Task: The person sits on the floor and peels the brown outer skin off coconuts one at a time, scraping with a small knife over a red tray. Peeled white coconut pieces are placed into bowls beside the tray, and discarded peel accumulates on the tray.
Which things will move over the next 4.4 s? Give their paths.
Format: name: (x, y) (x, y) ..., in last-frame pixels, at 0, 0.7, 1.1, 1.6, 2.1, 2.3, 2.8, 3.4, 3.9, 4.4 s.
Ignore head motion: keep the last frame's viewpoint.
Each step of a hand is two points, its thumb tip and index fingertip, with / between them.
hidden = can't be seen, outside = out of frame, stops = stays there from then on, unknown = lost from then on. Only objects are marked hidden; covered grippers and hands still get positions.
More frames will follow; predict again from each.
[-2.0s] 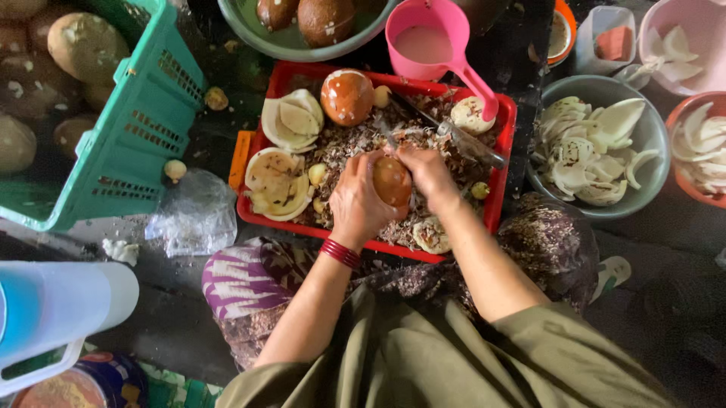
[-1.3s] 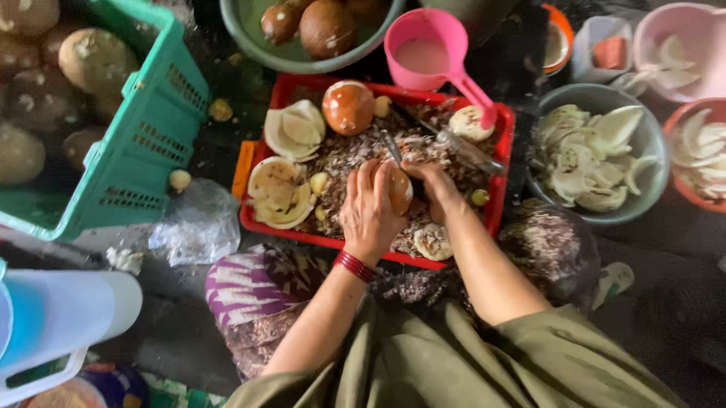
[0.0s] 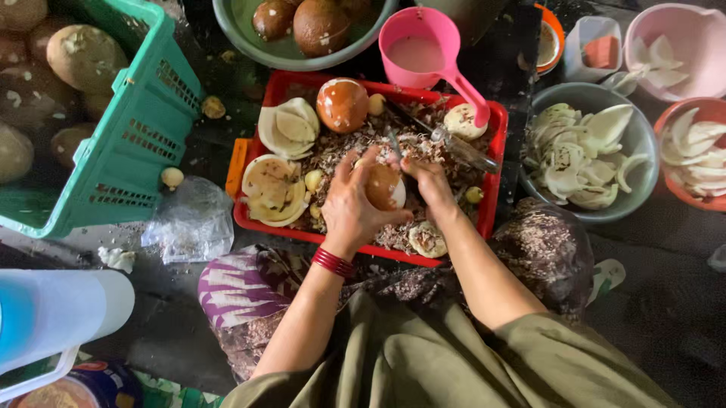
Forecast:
small black-handled peeling knife: (399, 154) (384, 153) (388, 158) (389, 147) (383, 149) (381, 150) (386, 156) (364, 183) (361, 190) (389, 152)
left hand: (405, 215)/(373, 151) (394, 217)/(370, 159) (385, 216)/(381, 157) (392, 211)/(369, 159) (393, 195)/(373, 154) (390, 206)/(375, 164) (397, 212)/(367, 159) (396, 189)/(379, 147) (399, 193)/(375, 148) (395, 209)/(373, 160)
right hand: (398, 164)/(387, 163) (386, 171)/(381, 174) (390, 170)/(381, 178) (393, 164)/(380, 163) (383, 180)/(389, 168) (386, 169)/(379, 158) (392, 168)/(387, 165) (385, 185)/(383, 170) (380, 194)/(379, 174) (387, 167)/(376, 169)

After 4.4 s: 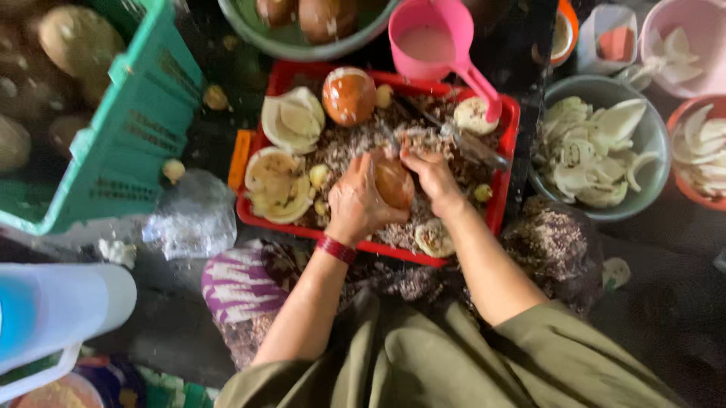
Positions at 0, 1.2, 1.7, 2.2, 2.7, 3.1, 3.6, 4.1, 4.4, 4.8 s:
small black-handled peeling knife: (396, 147) hidden hidden hidden hidden (413, 149) (397, 155) (380, 162) (369, 166) (400, 149)
left hand: (402, 207)/(380, 155) (402, 211)/(370, 152) (400, 208)/(376, 152) (410, 201)/(386, 149) (404, 207)/(387, 159) (404, 216)/(393, 152) (401, 187)/(384, 151) (400, 205)/(379, 157) (406, 187)/(385, 159) (406, 204)/(362, 155)
right hand: (394, 163)/(382, 164) (392, 175)/(393, 174) (396, 170)/(396, 168) (412, 164)/(401, 159) (399, 165)/(402, 164) (410, 161)/(398, 160) (394, 169)/(394, 161) (393, 164)/(392, 171) (389, 168)/(388, 150) (405, 161)/(390, 154)

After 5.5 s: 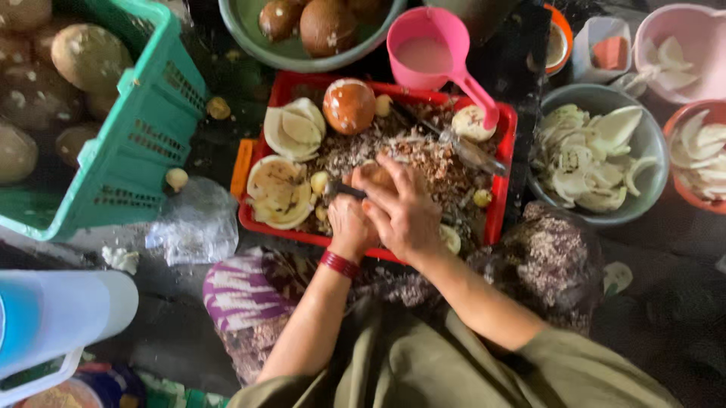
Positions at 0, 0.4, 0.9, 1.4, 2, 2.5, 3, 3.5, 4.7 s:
small black-handled peeling knife: (352, 193) (375, 175) (401, 154) (395, 154) (398, 157) (385, 175) (371, 195) (400, 156) (415, 152)
left hand: (400, 197)/(367, 155) (399, 191)/(370, 167) (389, 221)/(390, 166) (401, 219)/(378, 167) (404, 219)/(371, 162) (409, 215)/(379, 161) (405, 197)/(385, 156) (407, 216)/(386, 166) (419, 212)/(361, 179)
right hand: (371, 191)/(373, 176) (390, 173)/(404, 148) (398, 164)/(388, 163) (395, 167)/(382, 172) (405, 171)/(397, 162) (401, 174)/(412, 152) (391, 198)/(390, 180) (401, 171)/(390, 176) (419, 156)/(407, 163)

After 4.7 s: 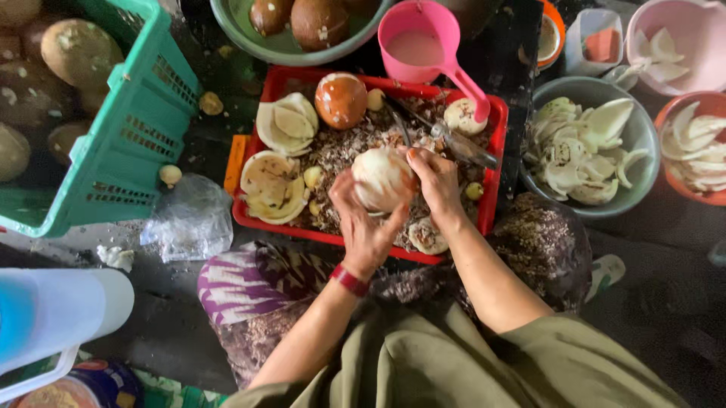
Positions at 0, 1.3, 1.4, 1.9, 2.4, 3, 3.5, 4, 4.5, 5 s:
partly peeled coconut: (382, 179) (372, 178) (378, 184) (377, 181) (373, 180) (377, 178) (380, 181) (374, 178) (377, 180) (374, 191)
small black-handled peeling knife: (407, 142) (390, 145) (389, 145) (398, 143) (410, 146) (398, 147) (388, 148) (359, 179) (377, 165) (392, 153)
left hand: (410, 200)/(353, 168) (396, 196)/(370, 153) (393, 201)/(369, 156) (393, 204)/(368, 154) (387, 218)/(353, 154) (401, 191)/(371, 146) (395, 211)/(371, 155) (393, 182)/(373, 148) (395, 199)/(373, 153) (393, 216)/(365, 165)
right hand: (411, 146)/(399, 153) (394, 161)/(401, 144) (391, 162)/(375, 160) (411, 156)/(398, 155) (414, 158)/(402, 153) (383, 171)/(388, 170) (386, 161)/(379, 163) (383, 179)/(384, 164) (380, 165)/(370, 170) (406, 155)/(391, 155)

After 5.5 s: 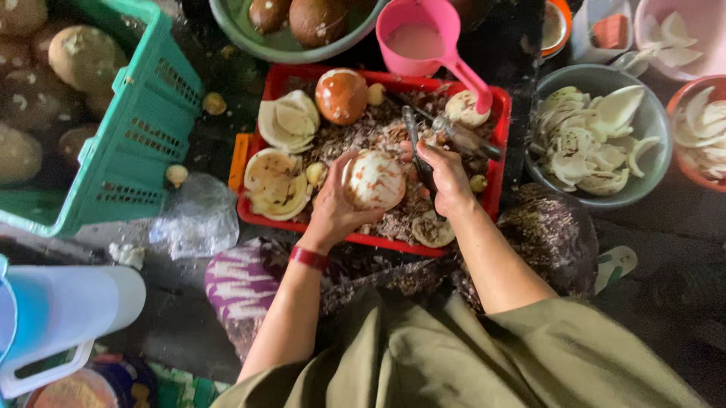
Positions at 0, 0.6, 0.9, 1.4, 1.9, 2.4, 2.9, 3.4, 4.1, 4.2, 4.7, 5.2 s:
small black-handled peeling knife: (417, 153) (403, 138) (395, 147) (385, 135) hidden hidden hidden (402, 143) (408, 146) (408, 148) (395, 140) (364, 160)
left hand: (382, 217)/(355, 151) (396, 212)/(359, 161) (394, 216)/(353, 152) (399, 202)/(372, 153) (392, 207)/(369, 154) (394, 191)/(370, 145) (405, 199)/(377, 146) (390, 204)/(373, 156) (392, 202)/(350, 137) (408, 204)/(348, 151) (396, 196)/(362, 159) (390, 182)/(362, 154)
right hand: (416, 147)/(400, 149) (413, 147)/(399, 149) (400, 157)/(389, 159) (391, 148)/(380, 156) (387, 161)/(388, 156) (407, 151)/(397, 147) (391, 161)/(395, 161) (404, 156)/(392, 155) (410, 157)/(391, 154) (408, 162)/(393, 157) (389, 161)/(378, 159) (386, 171)/(386, 154)

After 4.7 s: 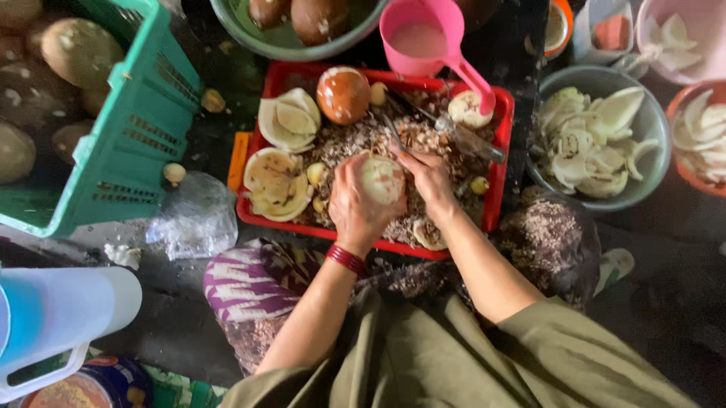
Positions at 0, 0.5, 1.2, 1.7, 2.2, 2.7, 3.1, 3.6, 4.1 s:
small black-handled peeling knife: (397, 141) (366, 160) (402, 154) (405, 162) (407, 171) (397, 150) (397, 153) (351, 170) (403, 149)
left hand: (398, 198)/(364, 160) (391, 183)/(364, 155) (405, 216)/(364, 163) (408, 200)/(376, 157) (387, 202)/(367, 154) (415, 212)/(361, 165) (409, 204)/(358, 151) (397, 182)/(378, 146) (402, 205)/(372, 143)
right hand: (391, 162)/(380, 159) (388, 172)/(388, 155) (413, 162)/(399, 159) (391, 163)/(393, 166) (410, 155)/(399, 146) (409, 161)/(395, 155) (399, 162)/(393, 178) (380, 172)/(379, 160) (404, 159)/(390, 162)

